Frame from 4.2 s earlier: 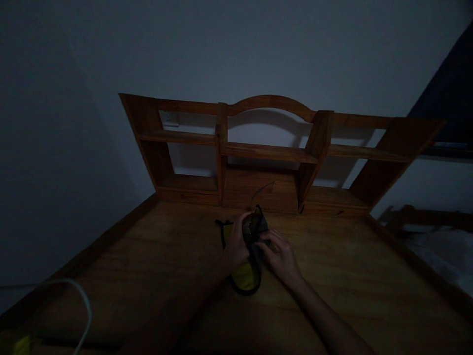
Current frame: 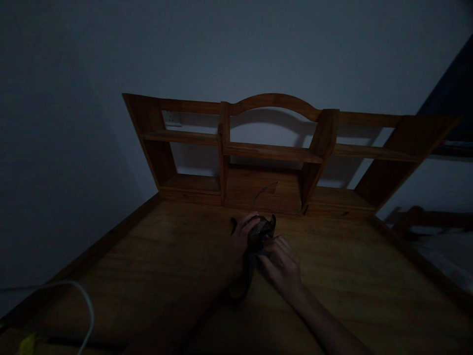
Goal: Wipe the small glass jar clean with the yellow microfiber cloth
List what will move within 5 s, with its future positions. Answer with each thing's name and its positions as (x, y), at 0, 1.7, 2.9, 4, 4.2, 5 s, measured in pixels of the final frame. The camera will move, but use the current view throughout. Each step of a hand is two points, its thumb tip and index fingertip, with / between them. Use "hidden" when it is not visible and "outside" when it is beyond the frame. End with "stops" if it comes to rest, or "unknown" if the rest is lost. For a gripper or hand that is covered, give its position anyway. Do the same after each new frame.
right hand: (262, 254)/(263, 253) (261, 253)/(254, 241) (264, 251)/(257, 242) (260, 251)/(257, 242) (260, 252)/(257, 243) (259, 252)/(258, 246)

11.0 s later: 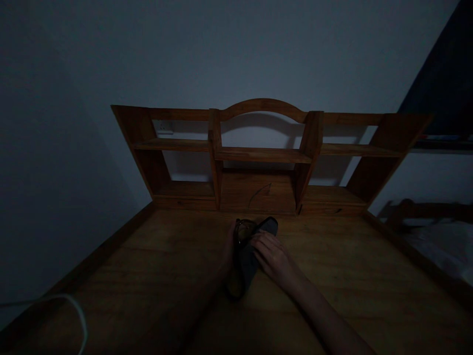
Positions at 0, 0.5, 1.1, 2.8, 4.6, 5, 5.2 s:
yellow microfiber cloth with gray backing: (248, 259) (249, 262) (250, 260) (245, 264) (245, 272) stops
right hand: (255, 252)/(247, 246) (256, 255)/(249, 246) (255, 251)/(254, 239) (252, 258)/(251, 248) (255, 247)/(255, 242) stops

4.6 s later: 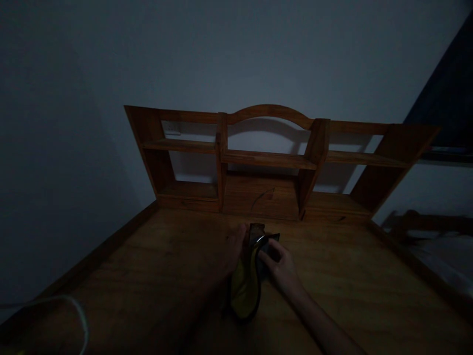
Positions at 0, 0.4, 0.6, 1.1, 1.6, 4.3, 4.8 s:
small glass jar: hidden hidden (258, 234) (260, 232) (258, 233) hidden (245, 239)
right hand: (258, 251)/(258, 246) (257, 253)/(259, 248) (258, 252)/(259, 246) (263, 248)/(262, 239) (260, 248)/(261, 246) (253, 262)/(246, 239) (255, 261)/(245, 248)

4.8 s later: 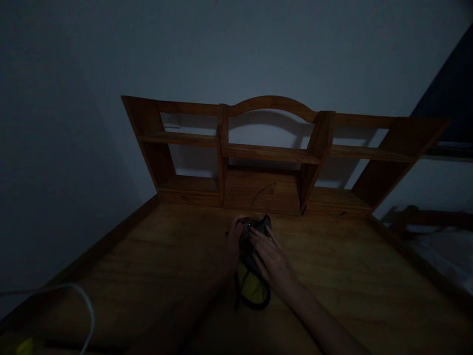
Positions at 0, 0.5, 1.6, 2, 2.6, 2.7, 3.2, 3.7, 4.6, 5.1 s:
left hand: (241, 225)/(247, 222) (245, 229)/(249, 223) (247, 231)/(248, 222) (246, 229)/(247, 222) (246, 231)/(247, 220) (247, 231)/(247, 220) (246, 229)/(246, 220) (248, 232)/(247, 220) stops
right hand: (256, 254)/(246, 241) (257, 256)/(248, 253) (254, 256)/(256, 251) (256, 253)/(258, 254) (257, 250)/(257, 248) (258, 249)/(258, 248) (258, 249)/(257, 243) (257, 251)/(261, 248) stops

